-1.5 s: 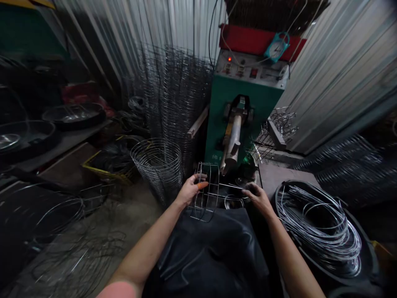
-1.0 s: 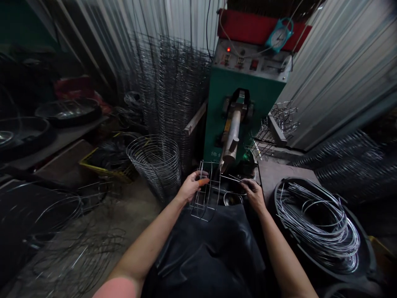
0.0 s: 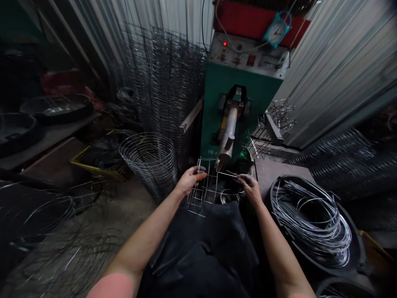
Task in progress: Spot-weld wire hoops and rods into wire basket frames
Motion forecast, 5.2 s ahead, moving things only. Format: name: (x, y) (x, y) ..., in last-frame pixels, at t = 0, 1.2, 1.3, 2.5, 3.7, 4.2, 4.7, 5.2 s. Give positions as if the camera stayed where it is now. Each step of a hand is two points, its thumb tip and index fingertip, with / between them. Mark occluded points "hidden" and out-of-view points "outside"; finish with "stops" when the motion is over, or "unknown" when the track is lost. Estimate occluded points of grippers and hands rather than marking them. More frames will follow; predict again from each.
wire basket frame with hoop handle: (207, 186) (208, 188) (208, 185) (209, 179) (208, 181) (202, 243) (199, 231) (197, 221)
left hand: (207, 174)/(205, 170) (209, 175)/(205, 170) (209, 174)/(206, 169) (209, 166)/(205, 163) (205, 172)/(203, 166) (180, 207)/(190, 207) (181, 207)/(196, 212) (181, 232)/(180, 218)
right hand: (239, 178)/(237, 177) (251, 205)/(249, 203) (245, 196)/(243, 195) (230, 172)/(230, 173) (227, 181)/(227, 182) (232, 236)/(230, 220) (229, 268)/(221, 259) (217, 252)/(211, 246)

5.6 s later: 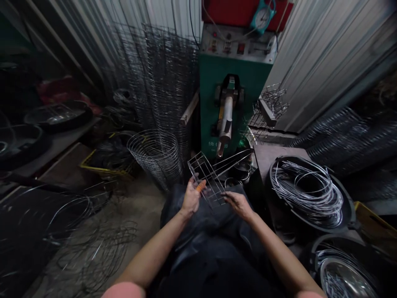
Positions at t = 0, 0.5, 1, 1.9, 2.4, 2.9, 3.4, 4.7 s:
wire basket frame with hoop handle: (210, 179) (211, 174) (214, 173) (216, 171) (216, 169) stops
left hand: (206, 181)/(198, 174) (207, 169)/(201, 168) (211, 165)/(204, 163) (213, 160)/(206, 160) (213, 160)/(207, 160) (211, 158)/(204, 157) (211, 154)/(204, 156) (208, 160)/(206, 159)
right hand: (224, 199)/(220, 196) (235, 158)/(237, 152) (229, 156)/(231, 159) (231, 153)/(232, 156) (237, 160)/(239, 160) (231, 156)/(235, 158) (230, 153)/(234, 155) (240, 161)/(242, 161)

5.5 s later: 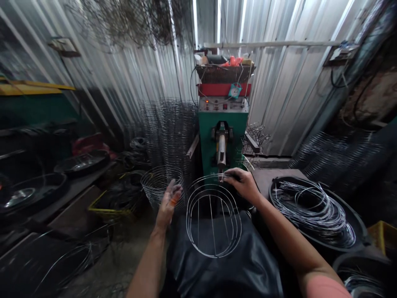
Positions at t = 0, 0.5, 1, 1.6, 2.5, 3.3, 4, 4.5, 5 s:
wire basket frame with hoop handle: (213, 219) (223, 226) (218, 245) (216, 243) (223, 238) (226, 241) (225, 237) (224, 236) (222, 234)
left hand: (182, 193)/(177, 181) (204, 168)/(205, 161) (207, 186)/(208, 183) (206, 187)/(208, 182) (209, 184)/(213, 180) (210, 184)/(215, 180) (212, 181)/(216, 181) stops
right hand: (224, 178)/(223, 175) (248, 169)/(241, 166) (233, 187)/(232, 190) (229, 187)/(224, 184) (231, 185)/(226, 181) (230, 184)/(227, 183) (230, 183)/(227, 184) stops

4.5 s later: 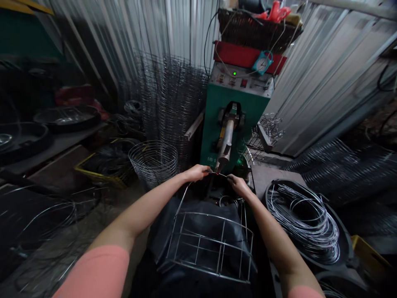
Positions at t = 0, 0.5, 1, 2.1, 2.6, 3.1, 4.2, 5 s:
wire basket frame with hoop handle: (210, 234) (208, 232) (203, 234) (203, 233) (200, 217) (196, 218) (200, 205) (202, 197)
short wire rod: hidden hidden hidden hidden hidden (309, 277) (223, 185) (220, 175)
left hand: (208, 174)/(212, 173) (209, 174)/(212, 173) (211, 175)/(212, 172) (177, 241)/(181, 232) (196, 227)/(187, 217) (193, 226)/(186, 220) (196, 212)/(190, 207) (196, 202)/(190, 198)
right hand: (228, 179)/(225, 179) (227, 179)/(226, 182) (232, 188)/(230, 191) unknown

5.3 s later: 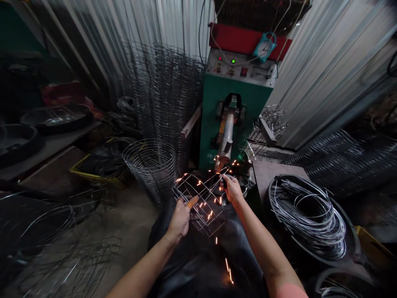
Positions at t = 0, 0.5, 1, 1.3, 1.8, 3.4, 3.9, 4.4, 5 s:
wire basket frame with hoop handle: (200, 201) (199, 199) (197, 196) (199, 199) (209, 221) hidden hidden hidden (194, 216)
left hand: (197, 200)/(190, 198) (197, 199)/(189, 196) (194, 191)/(187, 189) (194, 195)/(190, 194) (194, 261)/(187, 224) unknown
right hand: (222, 174)/(221, 178) (228, 174)/(226, 171) (224, 168)/(222, 168) (236, 205)/(234, 202) (228, 236)/(223, 235) outside outside (320, 272)/(313, 264) (228, 197)/(228, 201)

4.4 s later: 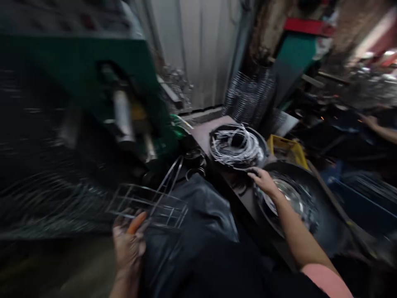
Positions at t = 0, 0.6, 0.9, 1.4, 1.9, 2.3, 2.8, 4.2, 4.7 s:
wire basket frame with hoop handle: hidden (138, 214) (141, 212) (142, 215) (144, 219) (144, 220) (143, 219) (146, 214) (143, 206)
small bent wire piece: hidden (166, 178) (164, 177) (164, 178) (166, 182) (165, 183) (167, 183) (163, 176) (154, 166)
right hand: (249, 174)/(245, 173) (165, 174)/(169, 177) (161, 172)/(167, 176) (162, 174)/(168, 180) (166, 178)/(172, 184) (165, 179)/(172, 185) (166, 179)/(172, 185) (163, 170)/(169, 177) (153, 162)/(160, 167)

